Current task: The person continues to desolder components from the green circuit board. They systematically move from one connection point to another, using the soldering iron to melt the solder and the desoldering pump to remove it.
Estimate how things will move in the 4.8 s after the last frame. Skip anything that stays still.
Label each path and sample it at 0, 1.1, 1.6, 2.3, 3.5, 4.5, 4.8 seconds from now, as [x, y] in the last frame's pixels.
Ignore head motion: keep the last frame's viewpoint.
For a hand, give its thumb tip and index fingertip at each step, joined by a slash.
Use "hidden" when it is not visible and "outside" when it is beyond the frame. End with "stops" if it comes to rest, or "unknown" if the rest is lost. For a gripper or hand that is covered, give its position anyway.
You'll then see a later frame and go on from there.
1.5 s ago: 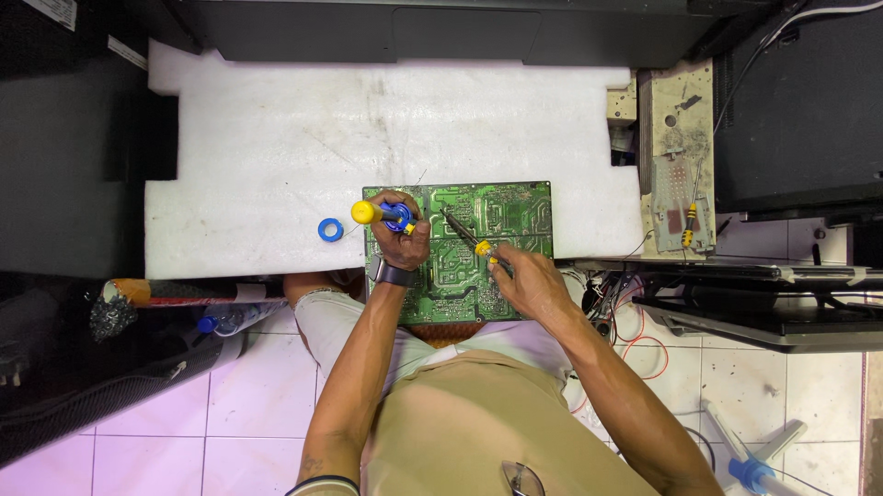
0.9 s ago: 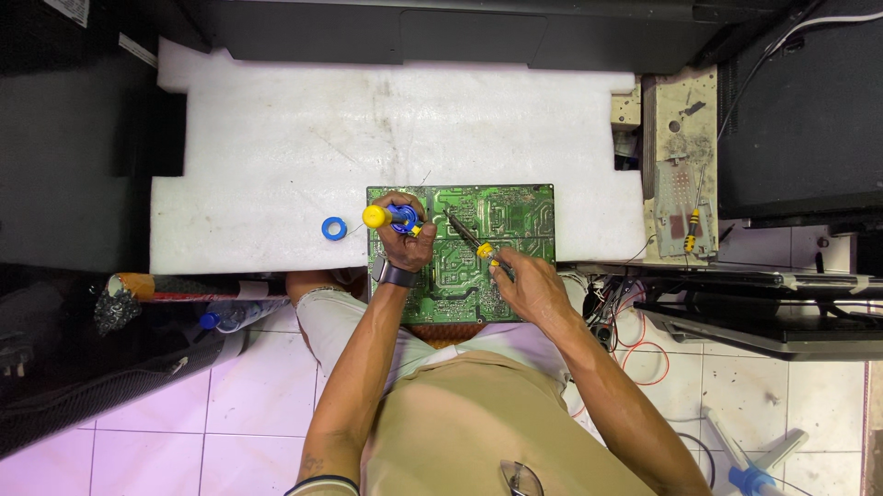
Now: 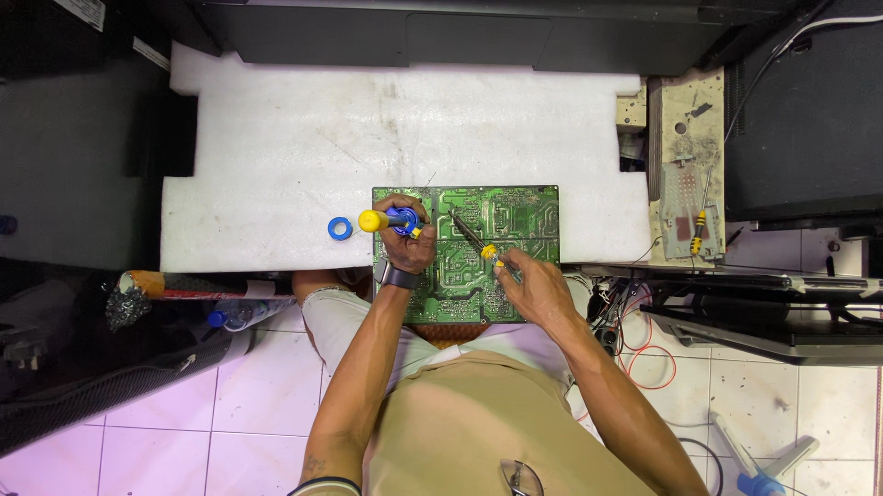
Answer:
blue and yellow desoldering pump: [402, 222] [383, 212] [389, 198] [434, 213] [475, 361] [408, 212] [414, 192]
soldering iron with yellow collar: [488, 254] [486, 252] [487, 253] [532, 277] [594, 274] [534, 257] [504, 253]
left hand: [432, 225]/[407, 206] [404, 215]/[388, 195] [407, 199]/[390, 181] [463, 219]/[441, 198] [493, 349]/[504, 349] [424, 220]/[413, 204] [430, 196]/[416, 186]
right hand: [501, 276]/[499, 266] [498, 275]/[497, 266] [498, 276]/[495, 267] [545, 301]/[548, 287] [597, 308]/[603, 295] [542, 286]/[543, 267] [514, 276]/[509, 264]

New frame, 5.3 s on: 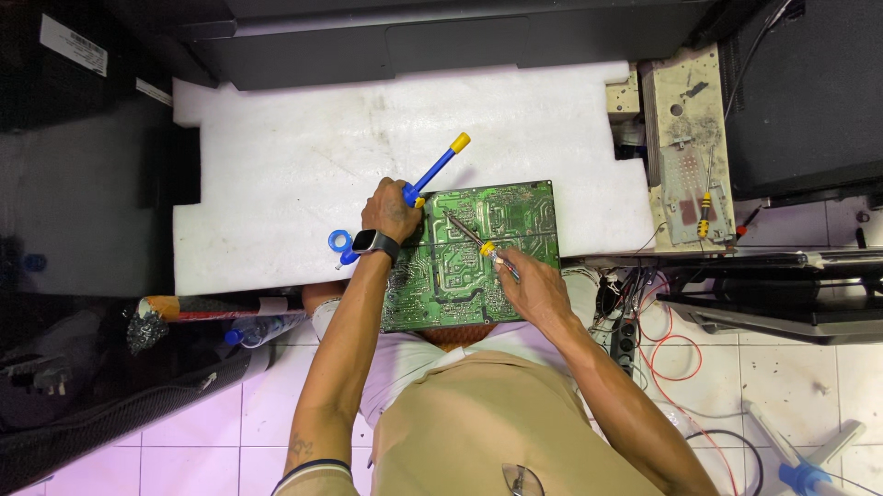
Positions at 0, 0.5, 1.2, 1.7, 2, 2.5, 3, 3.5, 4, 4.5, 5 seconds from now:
blue and yellow desoldering pump: [408, 197] [405, 188] [397, 177] [412, 210] [419, 211] [420, 209] [420, 209] [417, 207] [420, 207] stops
left hand: [417, 205]/[409, 194] [418, 198]/[407, 185] [413, 185]/[399, 172] [436, 227]/[425, 219] [439, 231]/[430, 224] [442, 228]/[433, 221] [444, 231]/[435, 219] [438, 226]/[426, 209] [441, 228]/[430, 212] [441, 226]/[429, 208] [443, 224]/[428, 205]

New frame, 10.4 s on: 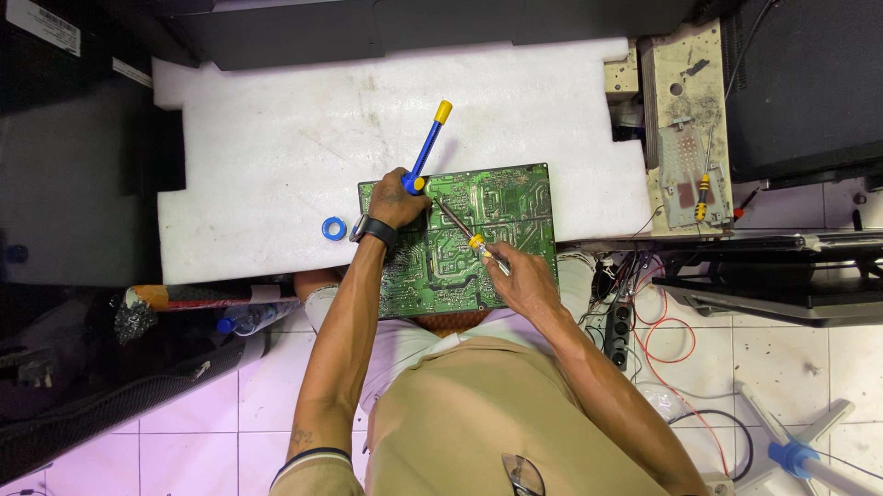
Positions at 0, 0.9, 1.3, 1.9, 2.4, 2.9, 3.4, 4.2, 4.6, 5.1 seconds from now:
blue and yellow desoldering pump: [411, 182] [346, 176] [360, 208] [375, 254] stops
soldering iron with yellow collar: [476, 241] [475, 241] [474, 241] [472, 237] [472, 236] [472, 235] [472, 235] [479, 222] stops
left hand: [430, 203]/[415, 184] [372, 157]/[361, 166] [379, 185]/[366, 189] [397, 233]/[387, 238] [395, 233]/[384, 245] stops
right hand: [490, 267]/[486, 254] [488, 263]/[485, 251] [489, 263]/[488, 251] [486, 261]/[485, 250] [485, 258]/[484, 247] [485, 256]/[486, 246] [487, 256]/[485, 245] [499, 235]/[494, 231] [487, 250]/[485, 242] [494, 241]/[490, 233]

